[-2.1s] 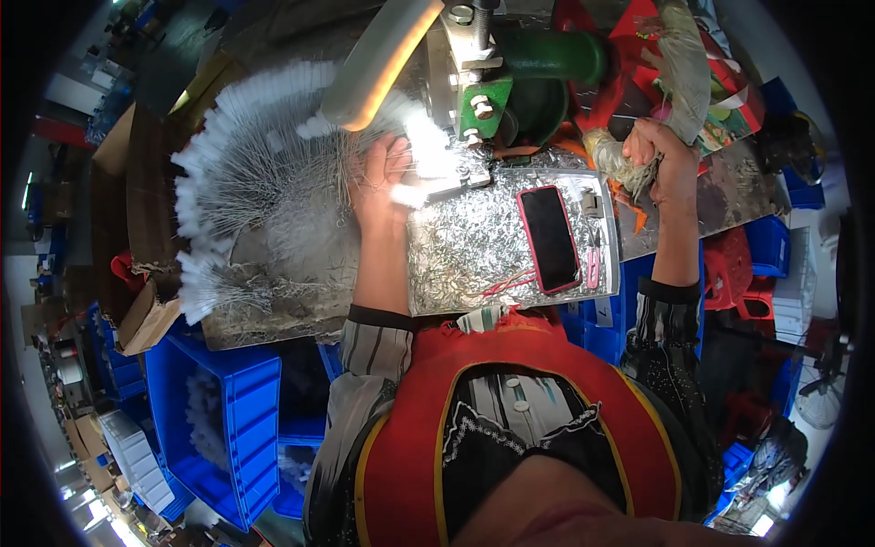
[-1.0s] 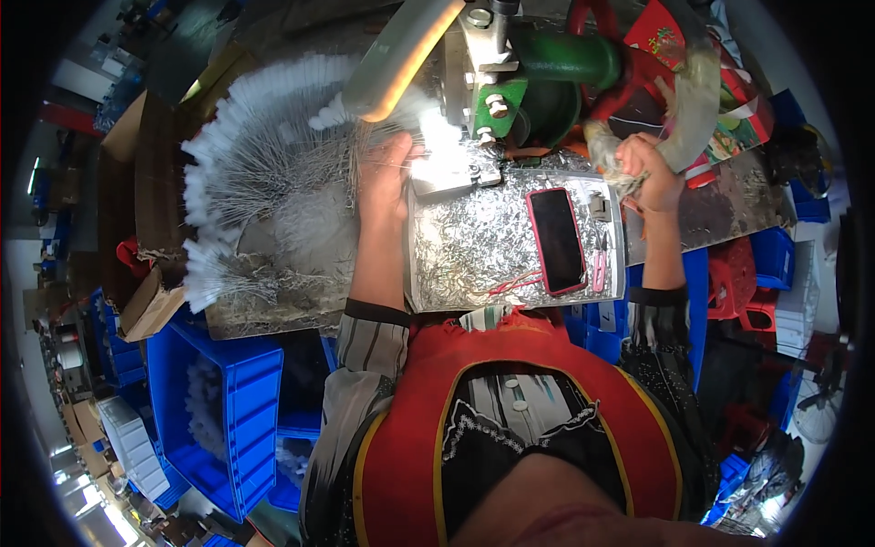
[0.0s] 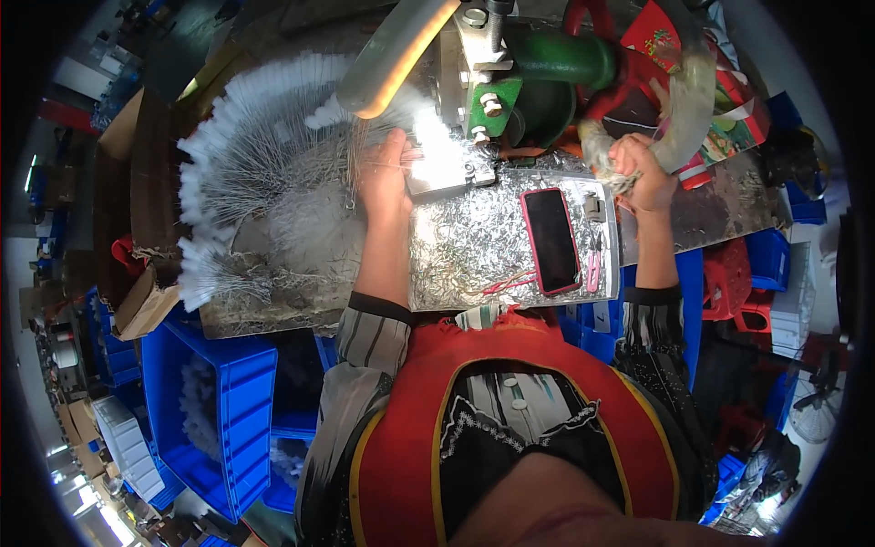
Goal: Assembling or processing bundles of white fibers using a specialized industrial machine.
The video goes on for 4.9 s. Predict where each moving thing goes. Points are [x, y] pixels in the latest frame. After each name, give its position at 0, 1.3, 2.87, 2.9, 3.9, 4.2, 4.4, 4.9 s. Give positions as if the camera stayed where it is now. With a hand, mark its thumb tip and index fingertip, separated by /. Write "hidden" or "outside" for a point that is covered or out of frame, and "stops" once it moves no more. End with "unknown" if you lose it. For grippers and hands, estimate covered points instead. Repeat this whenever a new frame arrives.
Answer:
left hand: [398, 131]/[399, 139] [389, 132]/[391, 134] [395, 138]/[392, 137] [394, 138]/[392, 137] [388, 133]/[384, 133] [396, 129]/[389, 129] [391, 130]/[383, 129] [389, 127]/[383, 126]
right hand: [632, 138]/[630, 157] [644, 129]/[645, 149] [648, 123]/[657, 155] [648, 123]/[658, 156] [648, 125]/[657, 156] [630, 141]/[632, 163] [645, 126]/[652, 157] [649, 124]/[658, 155]

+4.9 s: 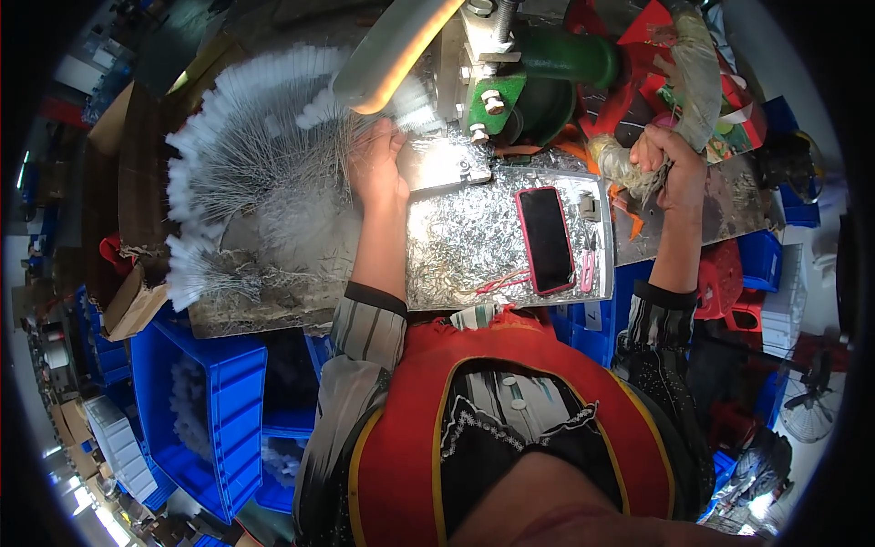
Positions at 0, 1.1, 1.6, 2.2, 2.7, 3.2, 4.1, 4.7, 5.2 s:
red handwheel with cloth-wrapped rim: [662, 93] [644, 86] stops
bundle of white-tipped wire brushes: [394, 120] [305, 217] [300, 203] [271, 203] [233, 240] [220, 384] [229, 260] [271, 495] [312, 458]
small bunch of white-tipped wire brushes: [206, 275] [206, 275] [206, 275] [206, 275] [206, 275] [211, 258] [226, 245] hidden hidden
left hand: [385, 121]/[379, 120] [361, 205]/[334, 175] [347, 181]/[319, 131] [321, 218]/[285, 204] [284, 234]/[264, 229] [226, 329]/[215, 335] [265, 266]/[246, 261] [252, 436]/[254, 442] [315, 437]/[320, 442]
right hand: [654, 128]/[661, 160] [475, 226]/[479, 225] [437, 249]/[443, 253] [363, 208]/[363, 173] [286, 195]/[275, 168] [249, 282]/[255, 269] [291, 301]/[274, 291] [316, 317]/[292, 313] [361, 296]/[345, 293]

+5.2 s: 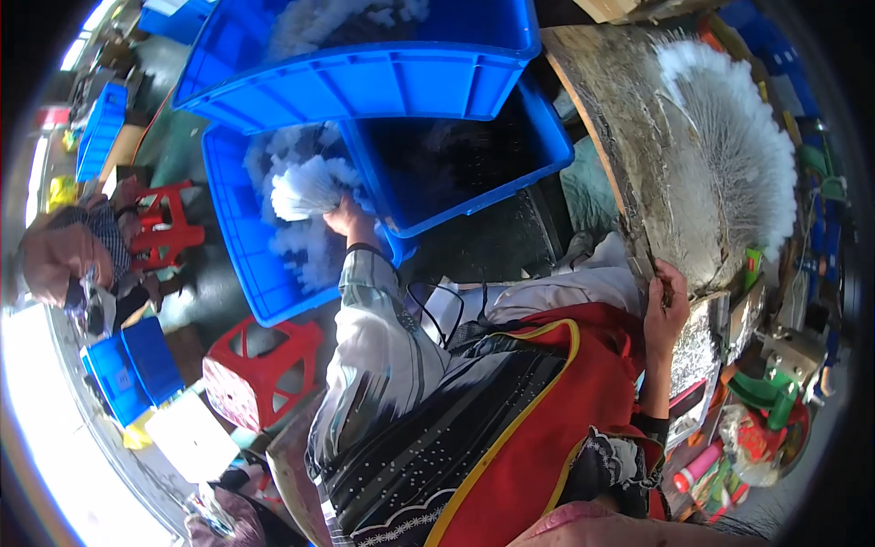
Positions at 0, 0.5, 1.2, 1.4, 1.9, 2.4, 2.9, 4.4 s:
bundle of white-tipped wire brushes: [312, 191] [336, 173] stops
fanned bundle of white-tipped wire brushes: hidden hidden [708, 88] [708, 88] [697, 71] [694, 75] [677, 61] [667, 85]
left hand: [345, 189]/[337, 195] [350, 198]/[342, 191] [467, 91]/[454, 68] [639, 101]/[637, 88] [688, 115]/[669, 95] [709, 108]/[704, 111] [693, 103]/[686, 98] [684, 135]/[677, 114]
right hand: [659, 279]/[661, 262] [645, 280]/[649, 269] [710, 204]/[706, 200] [713, 145]/[711, 142] [703, 134]/[704, 130] [706, 142]/[708, 139] [722, 139]/[723, 145] [699, 156]/[697, 150]

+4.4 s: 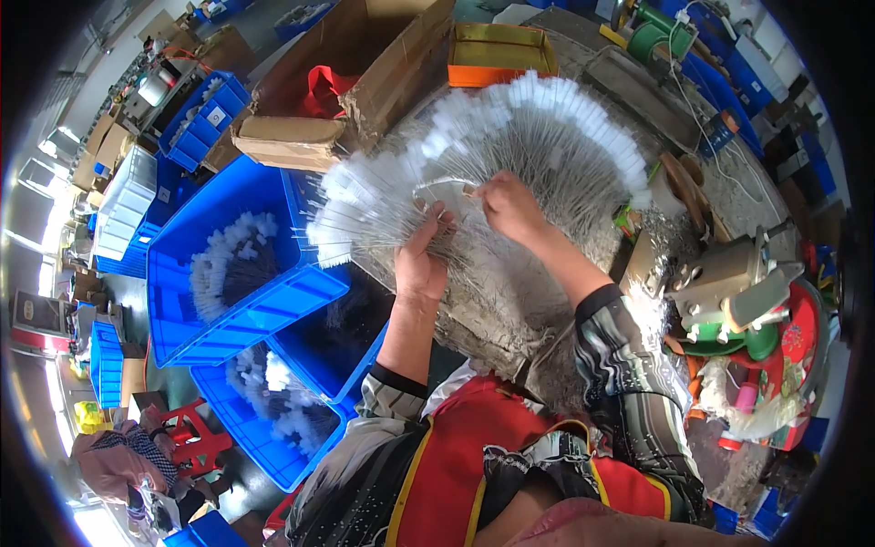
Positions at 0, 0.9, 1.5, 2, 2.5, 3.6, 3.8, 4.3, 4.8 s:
fanned bundle of white-tipped wire brushes: [376, 212] [533, 235] [520, 224] [515, 209] [424, 192] [488, 200] [466, 226] [494, 233] [504, 268]
left hand: [431, 223]/[424, 205] [536, 285]/[552, 258] [530, 278]/[539, 244] [517, 253]/[524, 234] [451, 244]/[442, 214] [494, 250]/[498, 242] [497, 261]/[506, 256] [515, 248]/[506, 229] [522, 273]/[515, 258]
right hand: [483, 205]/[478, 202] [562, 270]/[557, 263] [548, 266]/[546, 261] [561, 257]/[558, 260] [590, 254]/[585, 258] [526, 251]/[524, 238] [493, 294]/[496, 274] [595, 291]/[624, 230] [529, 325]/[538, 291]

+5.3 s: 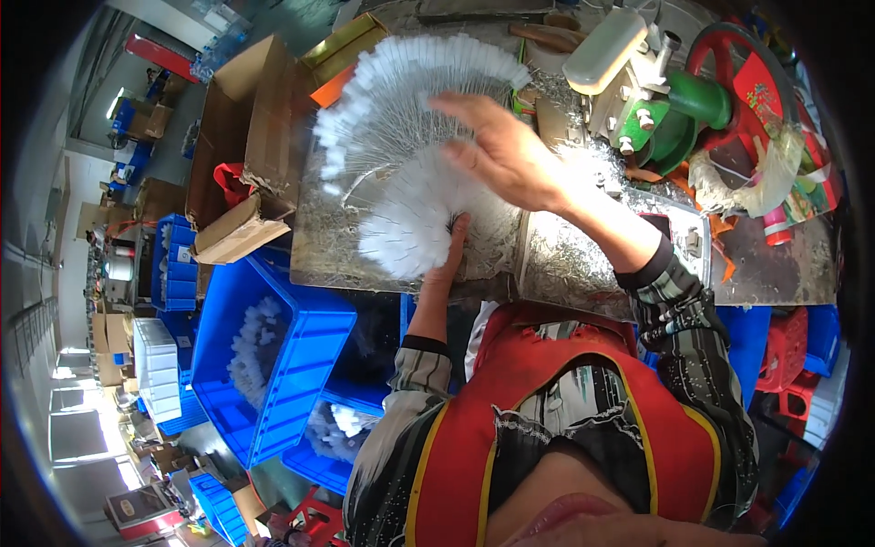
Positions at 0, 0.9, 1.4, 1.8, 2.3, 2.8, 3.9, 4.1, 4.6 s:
fanned bundle of white-tipped wire brushes: [421, 216] [439, 220] [447, 212] [454, 216] [539, 212] [536, 208] [535, 186] [540, 185] [545, 180]
left hand: [460, 217]/[456, 221] [437, 286]/[432, 285] [432, 256]/[426, 232] [404, 228]/[416, 209] [515, 178]/[524, 167] [509, 164]/[522, 158] [520, 142]/[532, 142] [524, 138]/[536, 140] [523, 133]/[531, 134]
right hand: [447, 163]/[439, 114] [455, 274]/[457, 264] [448, 260]/[450, 250] [451, 261]/[440, 228] [553, 230]/[567, 224] [732, 209]/[735, 197] [747, 174]/[748, 192] [737, 184]/[735, 201] [750, 173]/[752, 199]

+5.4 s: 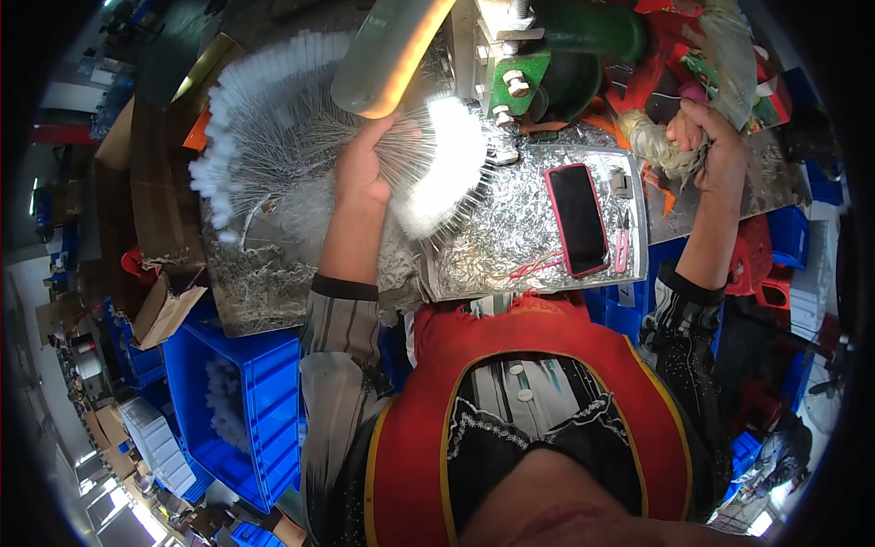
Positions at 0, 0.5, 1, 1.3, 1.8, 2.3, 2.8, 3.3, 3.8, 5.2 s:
left hand: [388, 115]/[397, 113] [387, 117]/[396, 114] [385, 116]/[393, 112] [398, 129]/[410, 123] [395, 140]/[407, 129] [389, 132]/[404, 119] [394, 128]/[408, 119] [389, 123]/[401, 117] [387, 121]/[397, 114] [386, 130]/[393, 113]
right hand: [687, 103]/[700, 137] [689, 96]/[701, 132] [679, 107]/[687, 136] [673, 112]/[677, 137] [683, 104]/[691, 140] [687, 100]/[698, 137] [669, 120]/[669, 141] [689, 100]/[697, 137] [686, 105]/[693, 132] [680, 109]/[678, 124]

